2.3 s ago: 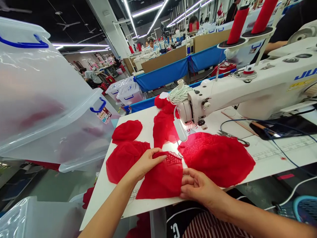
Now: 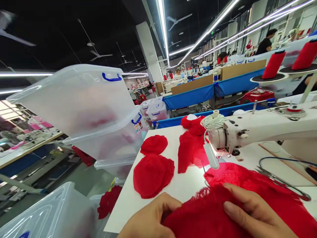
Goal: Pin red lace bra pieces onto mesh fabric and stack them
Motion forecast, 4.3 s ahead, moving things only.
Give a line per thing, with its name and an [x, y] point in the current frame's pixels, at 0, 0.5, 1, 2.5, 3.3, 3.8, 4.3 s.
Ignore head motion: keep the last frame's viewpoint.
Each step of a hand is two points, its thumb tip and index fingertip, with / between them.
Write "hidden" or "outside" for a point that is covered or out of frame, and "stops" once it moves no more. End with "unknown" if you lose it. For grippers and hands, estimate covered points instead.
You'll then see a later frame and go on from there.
red mesh fabric piece: [201, 217] [147, 138] [155, 143] hidden hidden hidden hidden
red lace bra piece: [211, 215] [149, 136] [156, 142] hidden hidden hidden hidden
red lace bra piece: hidden hidden hidden [185, 213] [206, 222] [218, 210] outside
left hand: outside/[189, 231] [154, 128]/[156, 125] [155, 140]/[156, 140] [185, 181]/[175, 186] [194, 191]/[195, 211] [193, 186]/[195, 182] [242, 221]/[227, 221]

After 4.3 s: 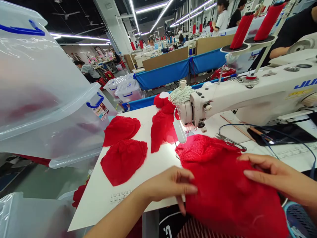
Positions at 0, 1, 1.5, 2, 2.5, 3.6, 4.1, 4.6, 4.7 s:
red lace bra piece: [233, 195] [218, 164] [218, 164] [218, 164] [218, 164] [218, 164] [216, 163] stops
red mesh fabric piece: hidden [124, 163] [138, 174] [158, 182] [153, 192] [157, 186] stops
left hand: [200, 188]/[189, 190] [114, 147]/[113, 150] [128, 157]/[121, 161] [150, 163]/[145, 166] [153, 165]/[146, 171] [170, 157]/[169, 161] [172, 157]/[171, 163] stops
right hand: [240, 167]/[231, 165] [218, 180]/[208, 172] [171, 192]/[165, 167] [171, 172]/[167, 158] [169, 178]/[164, 162] [187, 197]/[176, 198] [200, 155]/[198, 157] [192, 154]/[190, 156] [194, 154]/[191, 156]

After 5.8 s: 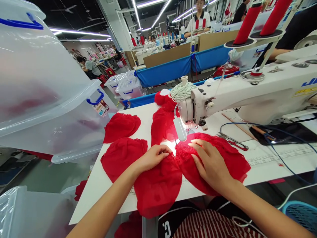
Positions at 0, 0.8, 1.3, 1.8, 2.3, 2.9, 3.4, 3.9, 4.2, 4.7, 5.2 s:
red lace bra piece: [212, 162] [212, 161] [211, 162] [213, 162] [193, 185] [176, 187] [111, 127] [122, 124] stops
red mesh fabric piece: [158, 185] [158, 186] [159, 187] [159, 187] [186, 193] [172, 189] [110, 129] [122, 125] hidden hidden hidden
red mesh fabric piece: hidden hidden hidden hidden hidden hidden hidden hidden [124, 160] [115, 152] [151, 183]
left hand: [170, 153]/[172, 156] [171, 156]/[173, 157] [182, 154]/[175, 157] [181, 152]/[172, 157] [187, 172]/[186, 160] [156, 212]/[163, 185] [110, 116]/[116, 117] [127, 127]/[124, 127] [125, 140]/[124, 142] [80, 143]/[84, 145] unknown
right hand: [196, 154]/[189, 148] [193, 168]/[193, 173] [194, 172]/[193, 178] [185, 175]/[184, 168] [194, 165]/[192, 168] [181, 166]/[185, 167] [168, 180]/[156, 174] [162, 178]/[155, 177] [165, 182]/[154, 180] [162, 184]/[158, 186] [173, 160]/[170, 171]

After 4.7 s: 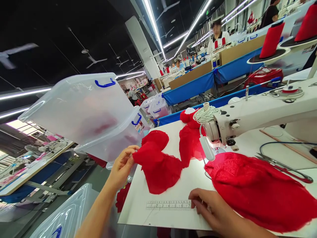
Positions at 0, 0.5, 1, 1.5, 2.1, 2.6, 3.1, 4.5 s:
red mesh fabric piece: [155, 163] [183, 196] [198, 221] [189, 202] [190, 201] [193, 203] [194, 202] [196, 206]
right hand: [193, 201]/[189, 202] [202, 177]/[200, 189] [212, 209]/[220, 226] [222, 168]/[216, 168] [225, 170]/[222, 171] [227, 183]/[223, 185] [231, 192]/[226, 194] [225, 179]/[221, 179]

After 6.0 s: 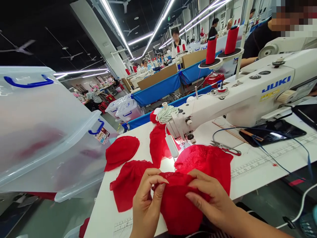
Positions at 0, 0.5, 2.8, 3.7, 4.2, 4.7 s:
red mesh fabric piece: hidden hidden hidden [158, 221] [168, 211] [163, 213]
right hand: [188, 194]/[188, 202] [193, 182]/[188, 181] [169, 205]/[166, 211] [168, 189]/[166, 189] [176, 195]/[177, 190] [201, 176]/[191, 172]

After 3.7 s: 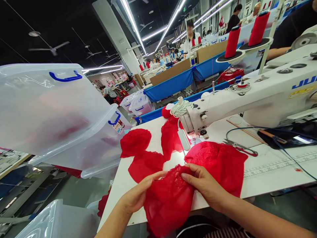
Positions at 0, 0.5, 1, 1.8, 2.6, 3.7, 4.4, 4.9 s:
red mesh fabric piece: [169, 200] [178, 195] [172, 197] [175, 191] [175, 190] [177, 192] [181, 197] [187, 190]
red lace bra piece: [218, 165] [218, 165] [214, 165] [215, 166] [219, 172] [229, 176] [214, 185] [197, 186]
left hand: [158, 183]/[166, 176] [172, 166]/[171, 172] [180, 167]/[180, 172] [182, 161]/[182, 163] [185, 154]/[182, 156] [183, 163]/[183, 167] [187, 166]/[190, 170] [178, 186]/[168, 186]
right hand: [180, 175]/[177, 176] [186, 183]/[187, 179] [211, 169]/[202, 165] [211, 173]/[203, 163] [210, 176]/[204, 171] [198, 164]/[196, 167] [188, 173]/[190, 168] [197, 170]/[203, 169]

